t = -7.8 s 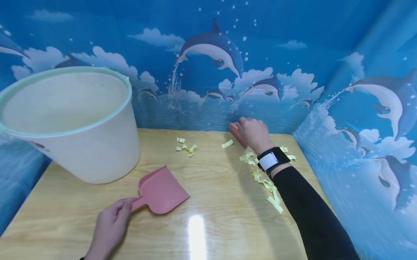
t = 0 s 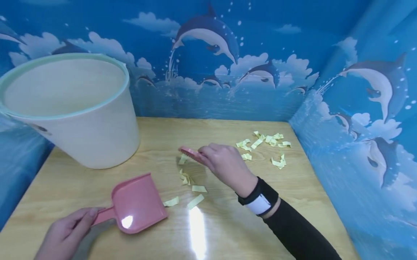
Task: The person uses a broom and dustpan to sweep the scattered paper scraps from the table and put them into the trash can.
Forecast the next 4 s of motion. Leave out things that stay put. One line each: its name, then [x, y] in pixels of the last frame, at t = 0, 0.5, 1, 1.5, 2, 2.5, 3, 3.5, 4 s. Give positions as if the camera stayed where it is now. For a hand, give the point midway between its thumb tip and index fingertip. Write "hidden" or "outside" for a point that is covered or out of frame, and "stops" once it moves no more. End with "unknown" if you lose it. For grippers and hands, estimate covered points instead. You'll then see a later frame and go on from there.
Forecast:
pink dustpan: [137, 204] [129, 209] [129, 207] [133, 211] [152, 209] [163, 207] [171, 205] [170, 202] [165, 191]
small pink hand broom: [193, 155] [188, 172] [174, 176] [195, 185] [220, 163] [204, 179] [194, 189] [193, 174] [218, 180]
bunch of yellow paper scraps: [189, 186] [190, 192] [194, 200] [197, 203] [199, 198] [197, 198] [187, 195] [171, 198] [167, 187]
left hand: [96, 208] [87, 214] [87, 215] [90, 216] [117, 210] [131, 208] [140, 208] [138, 206] [129, 199]
right hand: [196, 157] [197, 174] [186, 181] [208, 187] [223, 166] [208, 180] [194, 178] [201, 166] [225, 167]

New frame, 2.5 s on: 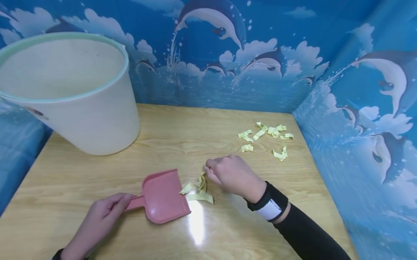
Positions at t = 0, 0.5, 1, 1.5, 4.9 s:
pink dustpan: [164, 197] [172, 195] [170, 192] [166, 181] [169, 133]
small pink hand broom: [206, 171] [196, 181] [195, 166] [220, 173] [286, 141]
bunch of yellow paper scraps: [198, 190] [188, 187] [171, 188] [167, 177] hidden
left hand: [132, 197] [140, 197] [138, 195] [129, 188] [127, 142]
right hand: [209, 172] [196, 170] [204, 158] [227, 160] [297, 136]

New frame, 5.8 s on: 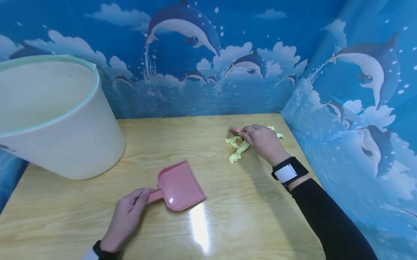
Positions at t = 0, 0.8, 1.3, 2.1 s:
pink dustpan: [180, 186] [185, 186] [188, 184] [190, 188]
small pink hand broom: [238, 133] [212, 147] [225, 157] [210, 172]
bunch of yellow paper scraps: [237, 146] [220, 165] [222, 176] [200, 177]
left hand: [149, 190] [156, 188] [159, 186] [161, 189]
right hand: [241, 134] [217, 149] [232, 160] [209, 167]

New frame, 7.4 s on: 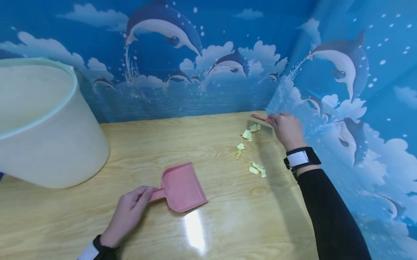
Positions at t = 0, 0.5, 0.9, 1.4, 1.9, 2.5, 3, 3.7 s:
pink dustpan: [182, 188] [183, 188] [183, 188] [183, 189] [187, 189] [189, 191] [190, 192] [187, 188]
small pink hand broom: [262, 119] [246, 143] [235, 149] [225, 166] [273, 164] [231, 169] [199, 184] [198, 179]
bunch of yellow paper scraps: [250, 143] [243, 154] [234, 167] [225, 178] [235, 176] [215, 182] [186, 191] [183, 188]
left hand: [153, 189] [153, 188] [153, 189] [153, 191] [159, 189] [160, 191] [161, 191] [157, 189]
right hand: [268, 121] [253, 149] [243, 158] [238, 169] [279, 161] [236, 172] [202, 181] [205, 173]

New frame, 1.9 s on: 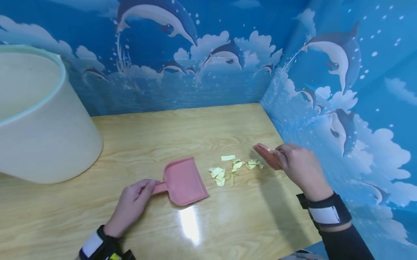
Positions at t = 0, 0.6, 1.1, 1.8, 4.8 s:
pink dustpan: [184, 182] [185, 184] [186, 185] [183, 181] [87, 158]
small pink hand broom: [268, 156] [227, 162] [196, 177] [195, 172] [219, 167]
bunch of yellow paper scraps: [231, 168] [211, 174] [183, 184] [179, 181] hidden
left hand: [155, 182] [156, 184] [157, 185] [153, 183] [25, 186]
right hand: [274, 153] [232, 164] [199, 174] [202, 165] [233, 162]

